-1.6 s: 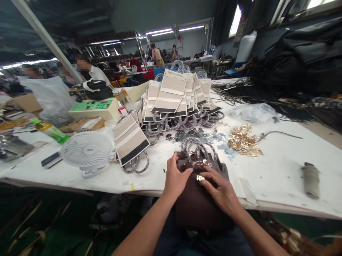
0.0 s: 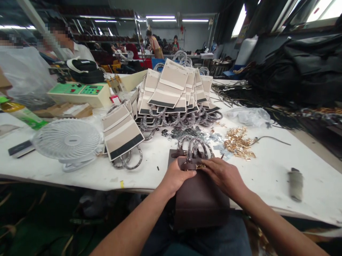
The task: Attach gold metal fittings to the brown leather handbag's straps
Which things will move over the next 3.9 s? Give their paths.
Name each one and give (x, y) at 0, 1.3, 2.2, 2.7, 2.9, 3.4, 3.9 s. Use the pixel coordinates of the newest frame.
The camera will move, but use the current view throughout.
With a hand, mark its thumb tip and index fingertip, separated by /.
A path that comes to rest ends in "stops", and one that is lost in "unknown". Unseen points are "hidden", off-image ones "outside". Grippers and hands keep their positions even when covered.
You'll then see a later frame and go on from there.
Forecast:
brown leather handbag: (201, 192) (199, 191) (199, 190) (199, 192) (198, 191) (199, 193) (190, 188)
gold metal fitting: (199, 166) (197, 166) (197, 166) hidden hidden hidden (200, 154)
left hand: (197, 173)/(192, 161) (182, 158)/(188, 160) (183, 159)/(187, 161) (183, 159)/(186, 161) (183, 159)/(186, 161) (183, 159)/(186, 159) (175, 147)/(183, 146)
right hand: (205, 167)/(201, 162) (200, 166)/(194, 162) (198, 167)/(194, 168) (197, 169)/(194, 170) (196, 168)/(194, 171) (195, 167)/(193, 166) (188, 204)/(197, 169)

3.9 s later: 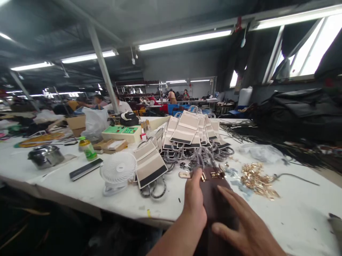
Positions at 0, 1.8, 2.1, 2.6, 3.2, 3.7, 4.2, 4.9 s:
brown leather handbag: (216, 206) (193, 183) (193, 183) (193, 183) (228, 219) (232, 216) (229, 213) (230, 211)
small stack of beige bag panels: (149, 164) (153, 157) (150, 159) (152, 151) stops
left hand: (203, 169)/(208, 170) (137, 190)/(133, 190) (144, 178)/(139, 176) (147, 179)/(139, 177) (210, 195)/(204, 187) (219, 194)/(214, 185) (215, 186)/(211, 191) (212, 185)/(207, 185)
right hand: (217, 220)/(220, 188) (158, 133)/(159, 132) (161, 161)/(159, 155) (205, 178)/(205, 171) (243, 204)/(240, 194) (242, 204)/(238, 194) (240, 199)/(237, 193) (260, 189)/(254, 185)

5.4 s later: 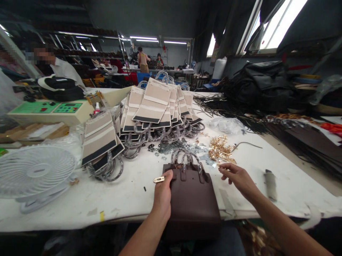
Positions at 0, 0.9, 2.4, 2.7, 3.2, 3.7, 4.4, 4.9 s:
brown leather handbag: (193, 201) (189, 205) (182, 205) (183, 206) (183, 208) (179, 197) (197, 201) (197, 204)
gold metal fitting: (219, 166) (205, 183) (179, 182) (179, 182) (177, 182) (178, 179) (180, 175) hidden
gold metal fitting: hidden hidden hidden hidden hidden hidden (230, 162) (229, 176)
left hand: (172, 172)/(173, 171) (170, 177)/(171, 174) (171, 179)/(173, 175) (171, 180)/(173, 175) (171, 183)/(173, 176) (169, 183)/(173, 178) (179, 177)/(176, 171) (205, 181)/(210, 175)
right hand: (220, 169)/(219, 168) (205, 183)/(209, 187) (179, 182)/(179, 181) (179, 182)/(179, 182) (177, 182)/(178, 184) (176, 182)/(179, 187) (231, 163)/(230, 162) (229, 172)/(229, 173)

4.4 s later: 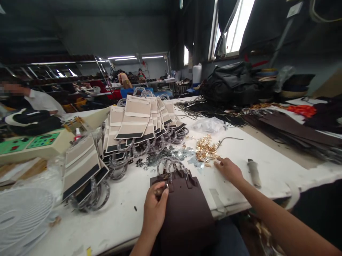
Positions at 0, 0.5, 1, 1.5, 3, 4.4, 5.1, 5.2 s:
brown leather handbag: (184, 210) (185, 213) (186, 214) (186, 214) (189, 218) (188, 216) (190, 211) (189, 209)
gold metal fitting: (216, 161) (215, 175) (204, 184) hidden (198, 187) (199, 183) (197, 182) (196, 181)
left hand: (165, 189)/(163, 183) (192, 186)/(196, 179) (194, 179)/(193, 179) (201, 182)/(204, 178) (193, 194)/(190, 182) (194, 186)/(197, 187) (188, 187)/(189, 183) (187, 196)/(188, 189)
right hand: (217, 162)/(217, 161) (214, 171)/(215, 172) (207, 185)/(205, 187) (197, 188)/(194, 191) (201, 191)/(199, 191) (201, 187)/(197, 181) (196, 185)/(199, 190) (195, 184)/(198, 189)

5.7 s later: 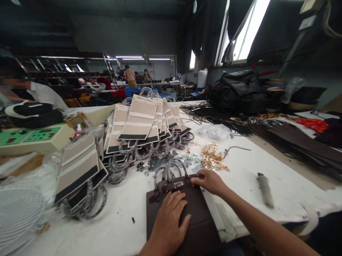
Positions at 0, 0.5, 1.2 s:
brown leather handbag: (186, 217) (184, 215) (185, 236)
gold metal fitting: (192, 183) (192, 185) (193, 192)
left hand: (186, 214)/(189, 204) (184, 214)/(187, 215) (185, 216)/(182, 204)
right hand: (194, 176)/(198, 180) (201, 164)/(201, 165) (182, 202)/(183, 206)

